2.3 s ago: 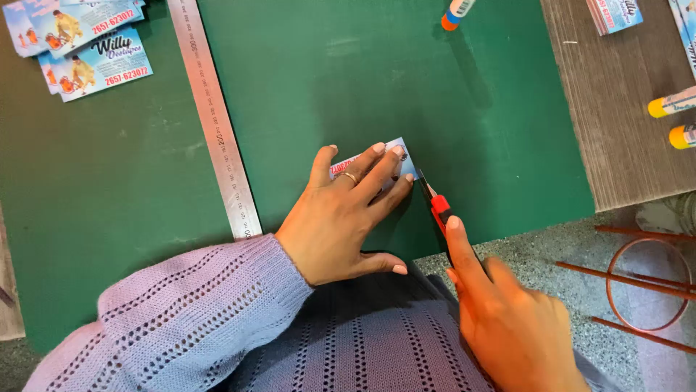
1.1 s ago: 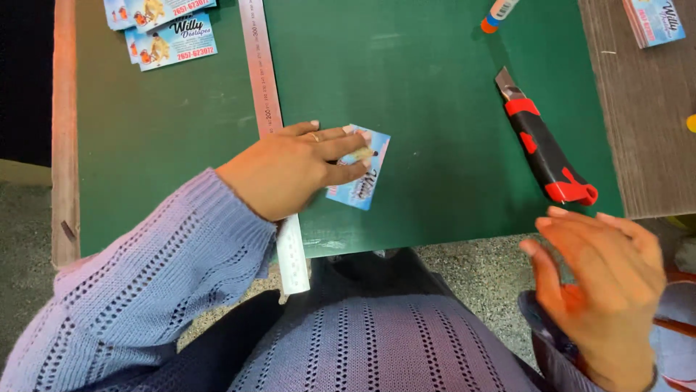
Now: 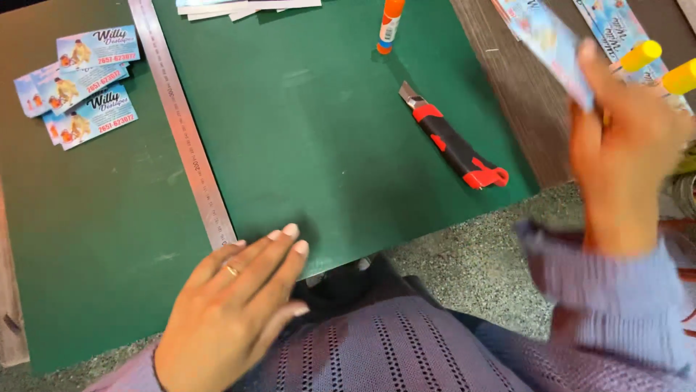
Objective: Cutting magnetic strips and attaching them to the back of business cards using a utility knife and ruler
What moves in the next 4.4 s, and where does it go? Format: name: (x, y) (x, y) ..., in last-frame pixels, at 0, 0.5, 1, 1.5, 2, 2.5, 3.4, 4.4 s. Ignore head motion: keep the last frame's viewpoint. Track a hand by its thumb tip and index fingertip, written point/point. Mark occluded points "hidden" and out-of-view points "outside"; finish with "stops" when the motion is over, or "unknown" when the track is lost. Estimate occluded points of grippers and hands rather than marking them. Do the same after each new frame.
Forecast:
red and black utility knife: (451, 142) (451, 142) (445, 133) (442, 132) (447, 174) (374, 203) (370, 207) (380, 222)
blue business card: (549, 46) outside stops
blue business card: hidden hidden hidden (279, 65) (311, 188) (315, 185) stops
dark magnetic strip piece: hidden hidden hidden (344, 32) (351, 159) stops
left hand: (309, 302)/(304, 249) (269, 301)/(269, 246) (277, 7)/outside (232, 63)/(233, 81) (324, 240)/(318, 184) (340, 279)/(331, 186) (340, 280)/(325, 182) (343, 279)/(328, 180)
right hand: (580, 87)/(583, 46) (554, 21)/outside (454, 183)/(455, 145) (472, 167)/(473, 126) (441, 209)/(461, 194) (390, 237)/(381, 198) (395, 255)/(380, 209) (409, 270)/(392, 228)

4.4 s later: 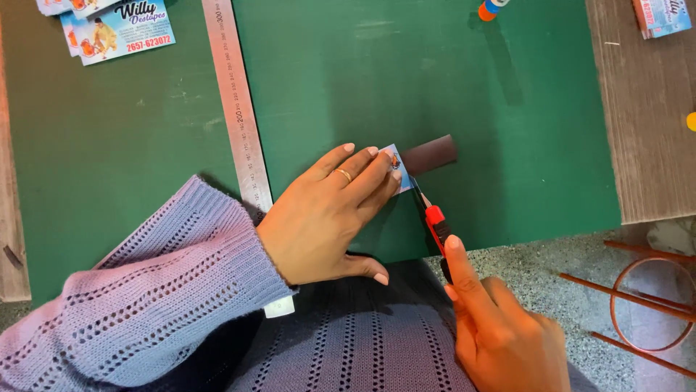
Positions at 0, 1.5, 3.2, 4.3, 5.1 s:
red and black utility knife: (440, 232) (572, 123) stops
steel ruler: (244, 131) (244, 131) (244, 131) (244, 131) (221, 117)
blue business card: (381, 174) (367, 190) (355, 181) (361, 176) (382, 259)
dark magnetic strip piece: (430, 155) (445, 256) outside hidden hidden
left hand: (390, 287)/(396, 175) (306, 285)/(286, 251) (353, 235)/(356, 205) (387, 276)/(385, 210) (262, 290)/(277, 268)
right hand: (461, 290)/(456, 243) (483, 257)/(453, 247) outside (676, 204)/(687, 172) (431, 254)/(425, 251)

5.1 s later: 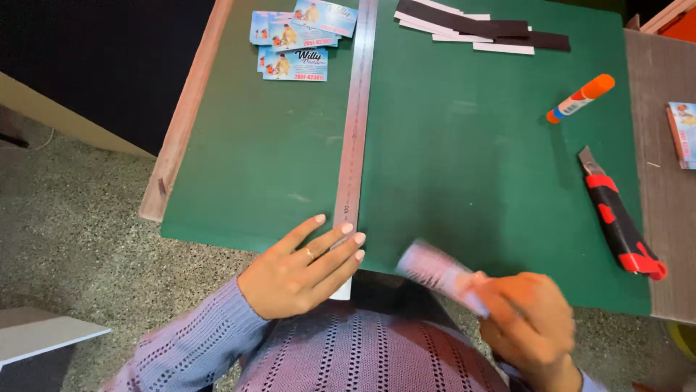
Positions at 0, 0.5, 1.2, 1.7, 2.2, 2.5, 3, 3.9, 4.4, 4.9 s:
red and black utility knife: (614, 218) (614, 218) (614, 218) (614, 218) (614, 218) (614, 218) (614, 218) (599, 211) (429, 167) (415, 170)
steel ruler: (355, 136) (372, 137) (409, 137) (388, 136) (390, 139) (389, 140) (391, 140) (383, 140) (390, 136) (393, 143)
blue business card: (440, 277) (390, 177) (389, 164) (392, 165) (387, 168) (387, 171) (387, 174) (379, 182) (381, 178) hidden
left hand: (342, 269)/(356, 256) (352, 258)/(367, 255) (382, 176)/(384, 137) (382, 168)/(385, 149) (383, 166)/(391, 152) (383, 165)/(391, 152) (382, 166)/(390, 152) (393, 221)/(385, 151) (394, 220)/(391, 148) (403, 224)/(398, 146)
right hand: (481, 286)/(478, 280) (369, 251)/(366, 237) (402, 266)/(404, 248) (377, 290)/(393, 244) (383, 286)/(398, 242) (382, 288)/(399, 242) (378, 288)/(398, 241) (597, 258)/(617, 217) (429, 198)/(438, 164) (414, 220)/(424, 176)

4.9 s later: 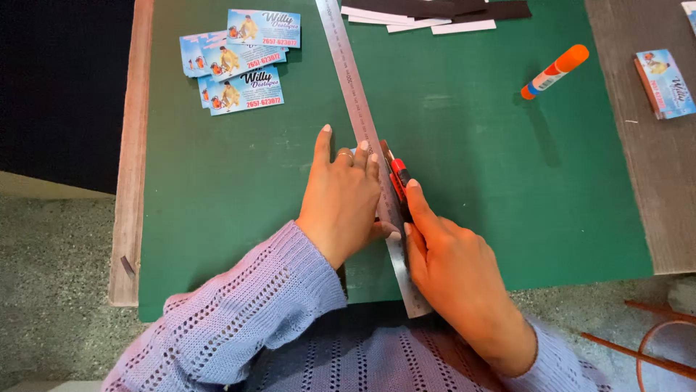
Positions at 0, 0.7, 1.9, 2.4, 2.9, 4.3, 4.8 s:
red and black utility knife: (402, 185) (437, 284) (577, 208) (577, 208) (577, 208) (454, 234) (448, 239)
steel ruler: (369, 147) (374, 163) (309, 309) (134, 269) (165, 233) (182, 215) (182, 215)
blue business card: hidden hidden (371, 182) (400, 238) (395, 244) (394, 222) (391, 224)
left hand: (399, 236)/(377, 155) (394, 236)/(371, 157) outside (204, 361)/(202, 368) (171, 346)/(166, 351) (443, 317)/(412, 224) (433, 316)/(410, 223)
right hand: (411, 235)/(411, 186) (461, 339)/(456, 289) (380, 273)/(379, 202) (396, 321)/(390, 264) (459, 279)/(477, 221) (474, 266)/(470, 235) (476, 276)/(463, 245)

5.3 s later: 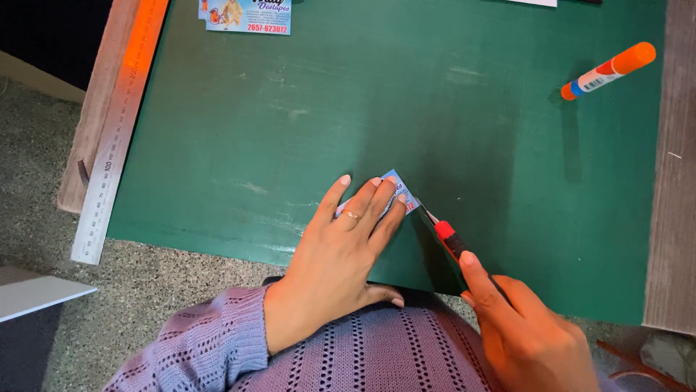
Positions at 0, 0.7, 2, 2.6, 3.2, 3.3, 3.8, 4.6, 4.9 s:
red and black utility knife: (455, 245) (584, 221) (584, 221) (584, 221) (585, 214) (580, 211) (561, 241) (431, 213) (431, 211)
blue business card: (385, 198) (348, 274) outside outside stops
blue business card: hidden hidden hidden outside (393, 167) (386, 166) (372, 177) stops
dark magnetic strip piece: hidden hidden hidden outside (440, 142) (432, 142) (432, 163) stops
left hand: (400, 305)/(402, 199) (349, 291)/(363, 290) (394, 3)/outside outside (389, 226)/(387, 172) (404, 222)/(406, 171) (400, 233)/(403, 186) (397, 234)/(402, 177) (396, 233)/(403, 176)
right hand: (479, 289)/(470, 258) (411, 244)/(426, 181) outside outside (540, 250)/(605, 216) (556, 256)/(607, 223) (528, 269)/(579, 236) (431, 265)/(444, 211) (433, 267)/(442, 216)

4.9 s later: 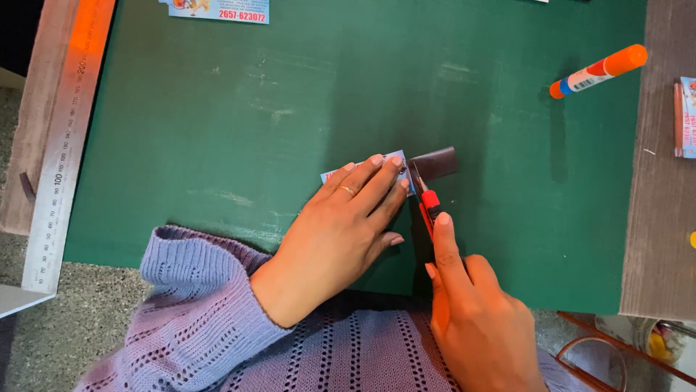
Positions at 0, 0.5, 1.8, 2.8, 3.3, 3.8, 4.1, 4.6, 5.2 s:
red and black utility knife: (432, 215) (432, 222) (570, 194) stops
steel ruler: (66, 147) (66, 147) (66, 147) (66, 147) (66, 147) (66, 147) (82, 72) (49, 71) (349, 137)
blue business card: (369, 180) (368, 180) (376, 203) (398, 194) (376, 186) (398, 222) (377, 289) (377, 207) (387, 286)
left hand: (398, 239)/(406, 181) (397, 237)/(405, 180) (265, 279)/(266, 255) (369, 224)/(370, 185) (347, 214)/(353, 188) (269, 213)/(271, 172) (136, 313)/(73, 224) outside/(54, 239) (361, 323)/(361, 331)
right hand: (435, 272)/(445, 221) (434, 279)/(444, 229) (454, 185)/(439, 140) outside outside (426, 334)/(441, 249) (387, 311)/(375, 302) (441, 200)/(393, 195) (353, 183)/(310, 165)

